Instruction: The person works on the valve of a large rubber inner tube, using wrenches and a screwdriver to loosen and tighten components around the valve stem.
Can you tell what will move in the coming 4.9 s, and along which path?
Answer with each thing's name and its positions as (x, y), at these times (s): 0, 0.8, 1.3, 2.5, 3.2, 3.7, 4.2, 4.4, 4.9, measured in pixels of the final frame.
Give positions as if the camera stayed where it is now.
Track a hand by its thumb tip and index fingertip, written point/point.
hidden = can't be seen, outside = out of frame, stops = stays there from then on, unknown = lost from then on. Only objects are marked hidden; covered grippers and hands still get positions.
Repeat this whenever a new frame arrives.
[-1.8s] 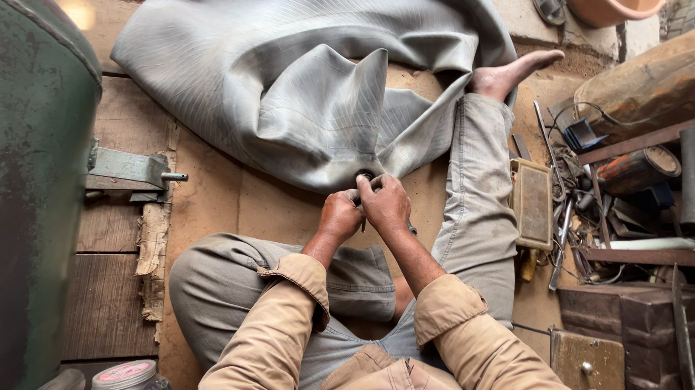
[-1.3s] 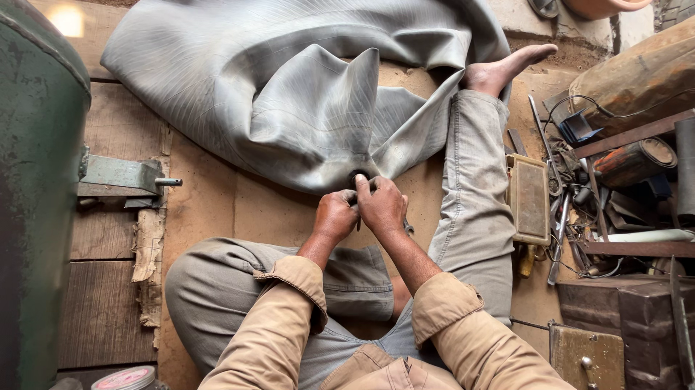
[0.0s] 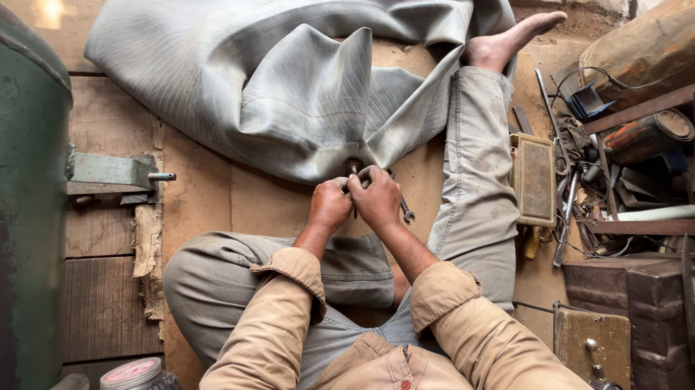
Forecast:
large grey rubber inner tube: (293, 76) (295, 77) (292, 82) (307, 89) (312, 88) (313, 83) (313, 83) (313, 83) (308, 83)
round metal valve washer: hidden hidden hidden (352, 193) (349, 203) (347, 212) (347, 227) stops
left hand: (358, 186)/(354, 185) (356, 190)/(355, 178) (353, 190)/(353, 181) (345, 171)/(346, 163) (351, 193)/(354, 186) (347, 205)/(349, 202) (350, 236)/(349, 232) (344, 230)/(339, 229) (341, 184)/(350, 137)
right hand: (353, 177)/(361, 183) (360, 225)/(371, 224) (371, 213)/(371, 208) (353, 211)/(351, 205) (353, 216)/(345, 208) (349, 224)/(346, 222) (345, 199)/(340, 193) (341, 204)/(337, 193) (342, 212)/(339, 198)

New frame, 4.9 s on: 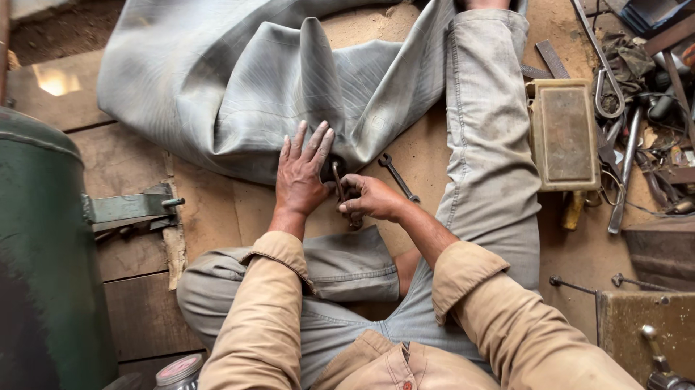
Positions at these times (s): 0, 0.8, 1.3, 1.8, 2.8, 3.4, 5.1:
large grey rubber inner tube: (277, 76) (264, 78) (267, 58) (270, 60) (269, 68) (270, 69) (288, 71)
left hand: (335, 179)/(331, 129) (321, 145)/(323, 119) (319, 140)/(322, 131) (318, 142)/(324, 128) (308, 134)/(315, 114) (319, 143)/(323, 121) (321, 137)/(320, 121)
right hand: (341, 208)/(337, 193) (360, 141)/(362, 137) (375, 112)/(376, 110) (373, 117)/(374, 115) (364, 132)/(365, 130) (365, 131)/(366, 132) (651, 43)/outside

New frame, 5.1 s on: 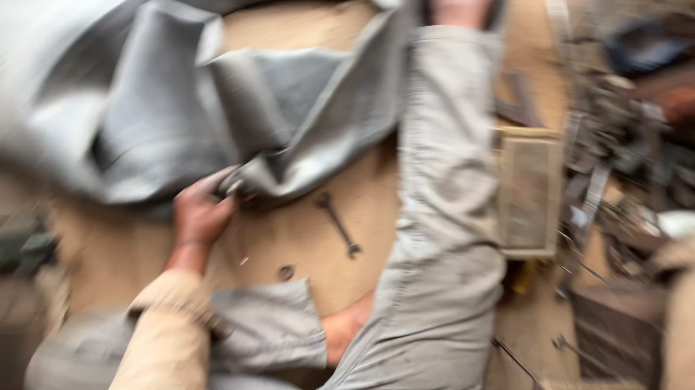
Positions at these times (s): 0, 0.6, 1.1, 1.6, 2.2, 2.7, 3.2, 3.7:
large grey rubber inner tube: (185, 97) (173, 131) (179, 121) (175, 128) stops
rusty orange tin can: (668, 100) (653, 129) (627, 182) (270, 289) (285, 266) (283, 277) (290, 246) (300, 244)
round tin lid: hidden hidden (694, 202) (279, 283) (298, 258) (284, 271) (292, 244) (297, 242)
left hand: (235, 186)/(232, 164) (238, 207)/(225, 184) (242, 221)/(221, 187) (224, 222)/(213, 216) (222, 226)/(219, 223) (267, 278)/(232, 248) (336, 260)/(291, 207) (338, 257)/(297, 207)

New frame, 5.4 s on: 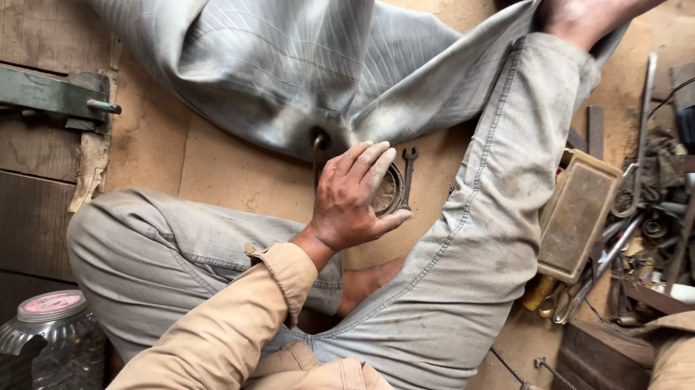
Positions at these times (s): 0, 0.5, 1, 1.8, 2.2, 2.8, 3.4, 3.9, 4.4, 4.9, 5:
rusty orange tin can: (380, 190) (382, 179) (386, 173) (387, 181) (374, 218) (364, 204) (366, 218) (379, 208) (383, 203) stops
round tin lid: (382, 190) (382, 179) (383, 174) (389, 180) (377, 214) (369, 199) (378, 213) (383, 206) stops
screwdriver with dark T-shaped handle: hidden hidden outside outside (509, 246) (457, 252) (503, 262) (493, 222) (490, 195) (470, 173) (467, 170)
left hand: (412, 217)/(390, 149) (411, 202)/(395, 144) (408, 199)/(392, 144) (415, 205)/(400, 146) (397, 259)/(359, 166) (377, 241)/(346, 165) (330, 196)/(325, 201) (409, 244)/(363, 154) (408, 239)/(371, 157) stops
right hand: (664, 139)/(683, 137) outside outside outside (494, 255)/(503, 251) (451, 258)/(461, 255) (498, 269)/(508, 262) (493, 229)/(504, 224) (488, 204)/(509, 201) (469, 176)/(495, 165) (464, 173)/(489, 162)

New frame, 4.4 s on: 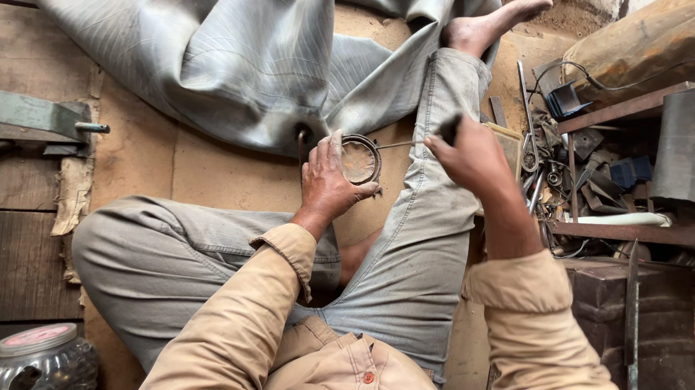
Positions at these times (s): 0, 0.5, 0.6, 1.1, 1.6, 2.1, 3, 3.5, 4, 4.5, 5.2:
rusty orange tin can: (354, 163) (354, 163) (354, 163) (353, 165) (352, 166) (351, 166) (348, 164) (354, 168) (347, 175) stops
round tin lid: (357, 159) (357, 160) (357, 159) (355, 161) (354, 162) (353, 162) (350, 157) (354, 169) (245, 169) (145, 169) (145, 157)
screwdriver with dark T-shaped handle: (430, 140) (416, 117) (413, 118) (420, 123) (416, 115) (411, 107) (405, 122) (413, 140) (417, 153) (433, 152) (446, 152)
left hand: (377, 192)/(338, 130) (376, 191)/(337, 131) (377, 192)/(337, 130) (364, 197)/(344, 128) (363, 197)/(345, 130) (361, 197)/(348, 128) (364, 195)/(349, 130) (350, 183)/(357, 143) (263, 139)/(246, 125) (92, 177)/(123, 159) (307, 172)/(294, 163)
right hand: (431, 142)/(443, 141) (417, 115)/(431, 109) (413, 116)/(426, 110) (417, 124)/(431, 122) (411, 110)/(430, 112) (407, 105)/(422, 108) (403, 118)/(410, 126) (412, 134)/(418, 142) (421, 154)/(423, 155) (436, 152)/(441, 150) (458, 156)/(458, 149)

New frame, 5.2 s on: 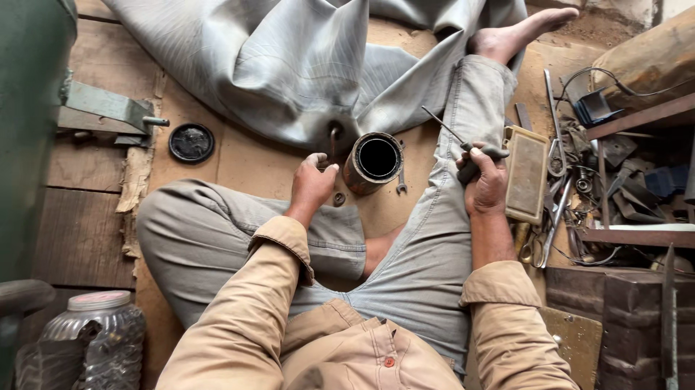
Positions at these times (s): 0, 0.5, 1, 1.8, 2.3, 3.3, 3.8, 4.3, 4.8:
large grey rubber inner tube: (309, 60) (309, 60) (309, 60) (310, 46) (304, 35) (273, 33) (265, 34) (267, 29) (271, 26)
screwdriver with dark T-shaped handle: (465, 146) (479, 156) (466, 148) (457, 144) (414, 125) (401, 118) stops
left hand: (335, 163)/(323, 155) (320, 143)/(319, 105) (329, 145)/(333, 96) (337, 133)/(333, 94) (338, 134)/(331, 91) (335, 116)/(330, 82) (326, 113)/(332, 89) (346, 137)/(337, 79) (338, 109)/(337, 102)
right hand: (476, 150)/(477, 144) (490, 159)/(488, 156) (476, 152)/(475, 145) (462, 154)/(466, 139) (427, 121)/(415, 104) (338, 125)/(353, 132) stops

